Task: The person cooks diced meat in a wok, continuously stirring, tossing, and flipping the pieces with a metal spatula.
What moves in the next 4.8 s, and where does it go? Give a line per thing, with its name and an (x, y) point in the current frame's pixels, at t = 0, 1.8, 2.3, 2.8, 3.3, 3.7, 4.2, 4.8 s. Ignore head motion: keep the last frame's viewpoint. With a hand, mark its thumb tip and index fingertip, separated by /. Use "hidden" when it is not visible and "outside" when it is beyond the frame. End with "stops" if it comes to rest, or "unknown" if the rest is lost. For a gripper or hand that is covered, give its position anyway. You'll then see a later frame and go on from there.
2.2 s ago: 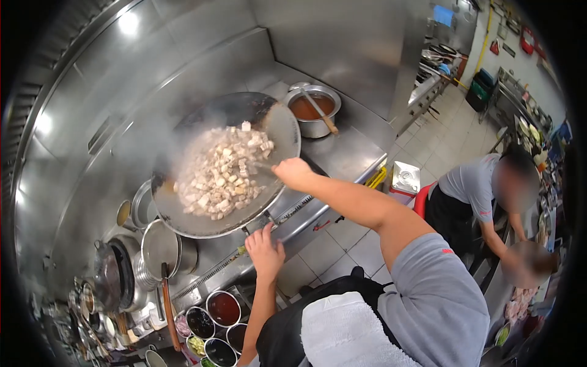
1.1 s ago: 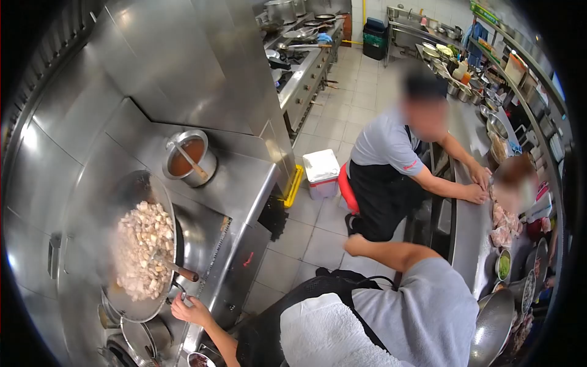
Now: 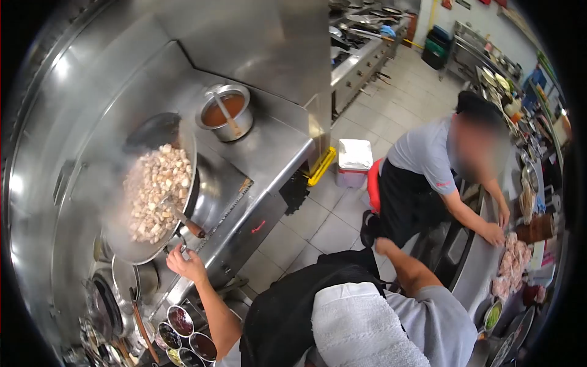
long metal spatula with wooden handle: (182, 217) (182, 217) (182, 217) (182, 217) (162, 194) (161, 127) (140, 155) (139, 137)

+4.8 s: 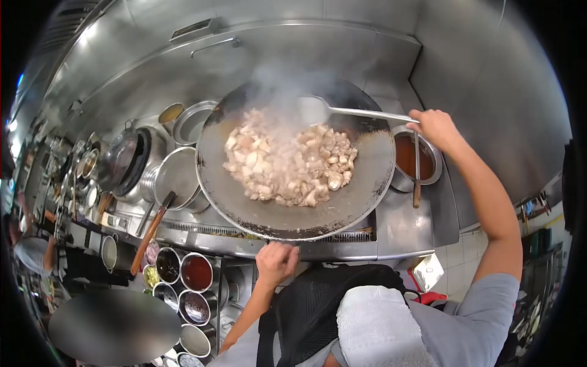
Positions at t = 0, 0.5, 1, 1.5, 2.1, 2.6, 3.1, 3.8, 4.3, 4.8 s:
long metal spatula with wooden handle: (360, 113) (326, 122) (316, 158) (304, 246) (297, 163) (327, 207) (256, 216) (286, 211) (341, 238) (330, 148)
left hand: (296, 246)/(291, 251) (293, 241)/(289, 245) (296, 256)/(289, 256) (285, 273)/(288, 260) (287, 274)/(288, 261) (290, 276)/(290, 261) (287, 275)/(290, 260) (287, 277)/(289, 263) (291, 277)/(291, 261) (297, 277)/(295, 263)
right hand: (409, 124)/(417, 119) (339, 124)/(346, 118) (356, 161)/(361, 151) (373, 300)/(356, 266) (307, 179)/(307, 175) (384, 244)/(368, 224) (278, 250)/(278, 244) (325, 250)/(321, 234) (376, 263)/(372, 254) (344, 167)/(343, 163)

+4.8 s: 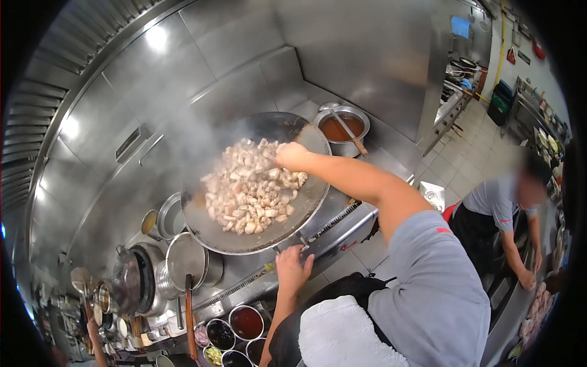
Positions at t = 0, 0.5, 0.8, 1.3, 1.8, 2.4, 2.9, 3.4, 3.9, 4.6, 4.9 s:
long metal spatula with wooden handle: (271, 158) (307, 178) (312, 169) (269, 134) (257, 150) (294, 119) (268, 159) (283, 186) (278, 228) (309, 202) (324, 199)
left hand: (313, 254)/(303, 245) (312, 256)/(302, 247) (310, 255)/(300, 247) (303, 240)/(297, 245) (299, 237)/(297, 251) (297, 237)/(297, 249) (298, 237)/(297, 249) (307, 261)/(303, 255) (305, 272)/(300, 262) (313, 271)/(309, 260) (322, 302)/(320, 295)
right hand: (289, 162)/(287, 161) (352, 190)/(352, 182) (348, 180)/(355, 176) (292, 128)/(292, 124) (291, 132)/(292, 125) (317, 105)/(318, 100) (287, 146)/(286, 145) (331, 168)/(327, 165) (324, 225)/(321, 224) (347, 214)/(345, 211) (359, 231)/(357, 225)

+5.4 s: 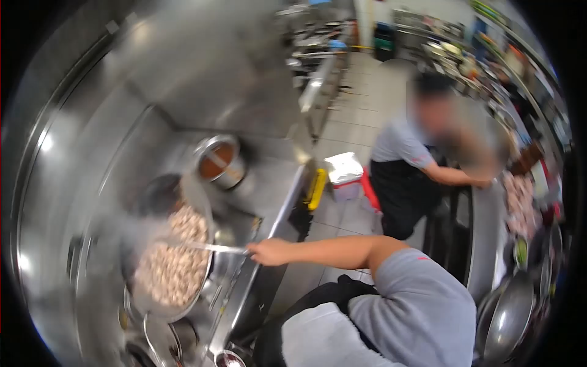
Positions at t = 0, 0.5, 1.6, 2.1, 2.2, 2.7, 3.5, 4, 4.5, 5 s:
long metal spatula with wooden handle: (209, 247) (216, 246) (215, 261) (159, 312) (158, 313) (158, 275) (149, 272) (144, 270) (133, 321) (148, 291)
left hand: (286, 312)/(284, 309) (289, 306)/(288, 304) (235, 311)/(229, 306) (220, 307)/(209, 299) (223, 306)/(213, 299) (226, 309)/(219, 306) (224, 311)/(220, 310) stops
right hand: (254, 256)/(251, 248) (258, 251)/(255, 245) (261, 250)/(257, 244) (168, 289)/(162, 284) (164, 295)/(160, 291) (166, 252)/(166, 251) (152, 316)/(150, 315) (154, 258)/(153, 253) (137, 306)/(138, 304) (164, 288)/(161, 287)

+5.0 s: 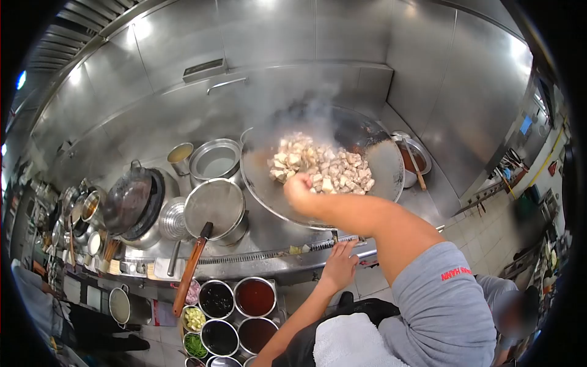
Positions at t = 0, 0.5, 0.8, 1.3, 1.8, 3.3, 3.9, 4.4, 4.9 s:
long metal spatula with wooden handle: (342, 184) (358, 180) (391, 205) (375, 195) (351, 181) (350, 141) (397, 124) (347, 146) (395, 178)
left hand: (353, 264)/(353, 261) (353, 267)/(355, 265) (354, 268)/(357, 264) (360, 259)/(363, 251) (362, 260)/(362, 256) (364, 230)/(362, 238) (364, 229)/(362, 239) (359, 230)/(357, 239) (365, 234)/(358, 241)
right hand: (307, 190)/(305, 187) (387, 193)/(384, 188) (424, 222)/(421, 212) (399, 205)/(392, 201) (366, 188)/(360, 181) (375, 141)/(375, 135) (419, 124)/(423, 122) (372, 147)/(371, 142) (428, 185)/(429, 180)

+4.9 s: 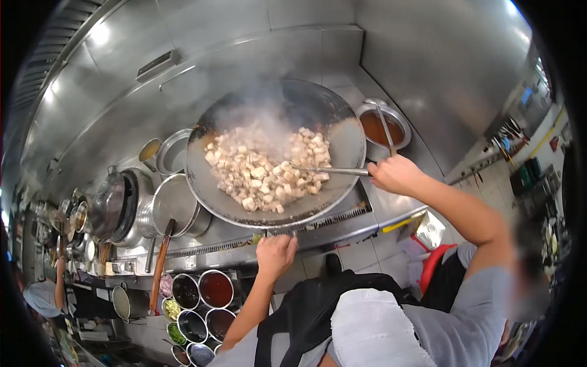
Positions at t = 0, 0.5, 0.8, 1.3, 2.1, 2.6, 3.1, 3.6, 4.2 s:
long metal spatula with wooden handle: (332, 171) (327, 214) (282, 168) (365, 136) (317, 133) (365, 164) (359, 162) stops
left hand: (296, 238)/(288, 245) (293, 247)/(285, 245) (293, 248)/(287, 244) (309, 272)/(307, 268) (331, 258)/(328, 259) (345, 246)/(347, 249) (346, 240)/(344, 239) (346, 240)/(345, 239) (350, 243)/(350, 242)
right hand: (378, 179)/(380, 172) (391, 231)/(380, 217) (303, 178)/(300, 171) (397, 156)/(384, 146) (333, 137)/(330, 136) (404, 186)/(400, 176) (402, 188)/(399, 179) stops

